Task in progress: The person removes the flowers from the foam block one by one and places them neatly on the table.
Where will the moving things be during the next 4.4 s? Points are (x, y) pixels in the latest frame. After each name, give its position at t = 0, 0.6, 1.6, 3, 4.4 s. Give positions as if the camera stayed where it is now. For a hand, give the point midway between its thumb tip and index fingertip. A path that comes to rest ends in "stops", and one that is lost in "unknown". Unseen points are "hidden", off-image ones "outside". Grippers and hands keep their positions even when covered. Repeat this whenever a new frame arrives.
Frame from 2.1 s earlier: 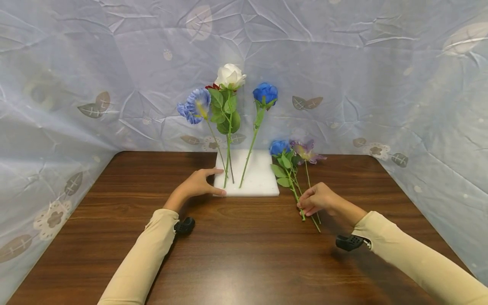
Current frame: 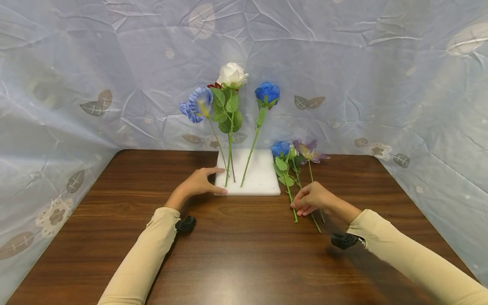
blue rose with leafy stem: (286, 177) (286, 166) stops
deep blue rose: (259, 127) (259, 127) (259, 127) (258, 127) (249, 127)
right hand: (291, 205) (283, 190) (253, 172) (241, 174) (239, 172)

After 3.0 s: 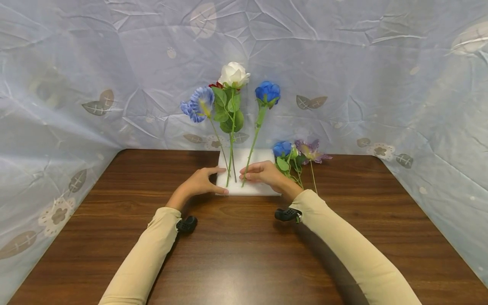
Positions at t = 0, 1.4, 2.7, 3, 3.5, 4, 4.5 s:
deep blue rose: (259, 127) (250, 127) (261, 126) (270, 129) (288, 139) (311, 149) (331, 159)
right hand: (242, 174) (240, 172) (254, 173) (264, 176) (285, 185) (311, 192) (333, 199)

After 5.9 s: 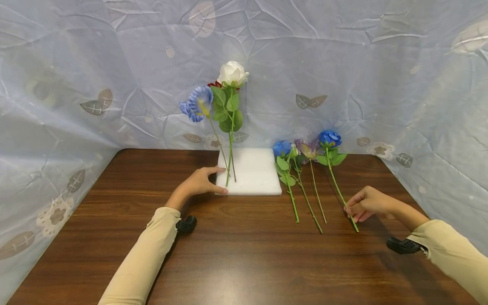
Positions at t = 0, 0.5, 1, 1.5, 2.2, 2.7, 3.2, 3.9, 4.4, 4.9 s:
deep blue rose: (332, 174) (327, 176) (325, 177) (326, 178) (324, 178) stops
right hand: (343, 211) (338, 211) (339, 211) (342, 212) (338, 212) (336, 212) (336, 210) (326, 199) (299, 185) (268, 172)

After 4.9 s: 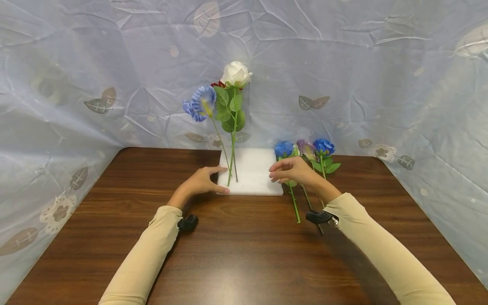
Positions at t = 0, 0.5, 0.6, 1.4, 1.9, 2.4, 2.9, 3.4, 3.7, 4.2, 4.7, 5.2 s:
large white rose: (236, 119) (236, 119) (236, 119) (236, 119) (232, 118) (231, 118) (229, 117) (231, 114) (231, 114) (242, 119) (272, 122) (314, 127)
right hand: (270, 173) (245, 166) (242, 166) (231, 169) (228, 169) (226, 170) (225, 171) (227, 168) (231, 167) (251, 171) (281, 177) (310, 180)

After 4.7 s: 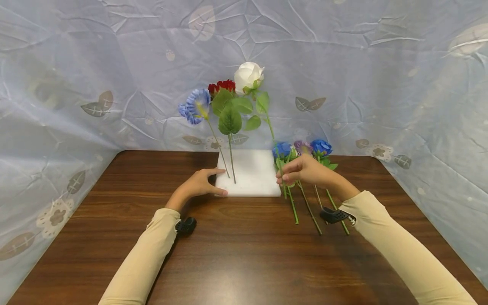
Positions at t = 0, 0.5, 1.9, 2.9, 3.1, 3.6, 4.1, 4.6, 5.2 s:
large white rose: (269, 123) (310, 127) (358, 167) (346, 179) (345, 180) (340, 179) (338, 180) (340, 184) (333, 187)
right hand: (278, 177) (308, 181) (363, 208) (358, 216) (356, 215) (351, 214) (349, 213) (354, 216) (350, 214)

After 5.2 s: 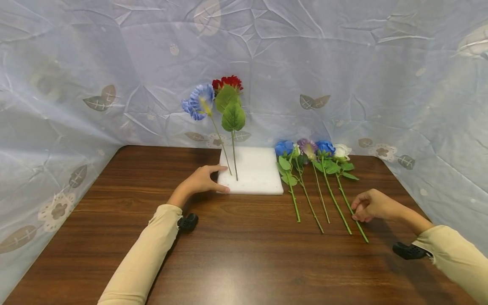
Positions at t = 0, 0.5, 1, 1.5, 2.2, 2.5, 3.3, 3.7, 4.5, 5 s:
right hand: (352, 214) (351, 214) (350, 213) (349, 211) (331, 191) (308, 180) (256, 167) (244, 166) (234, 170) (234, 170)

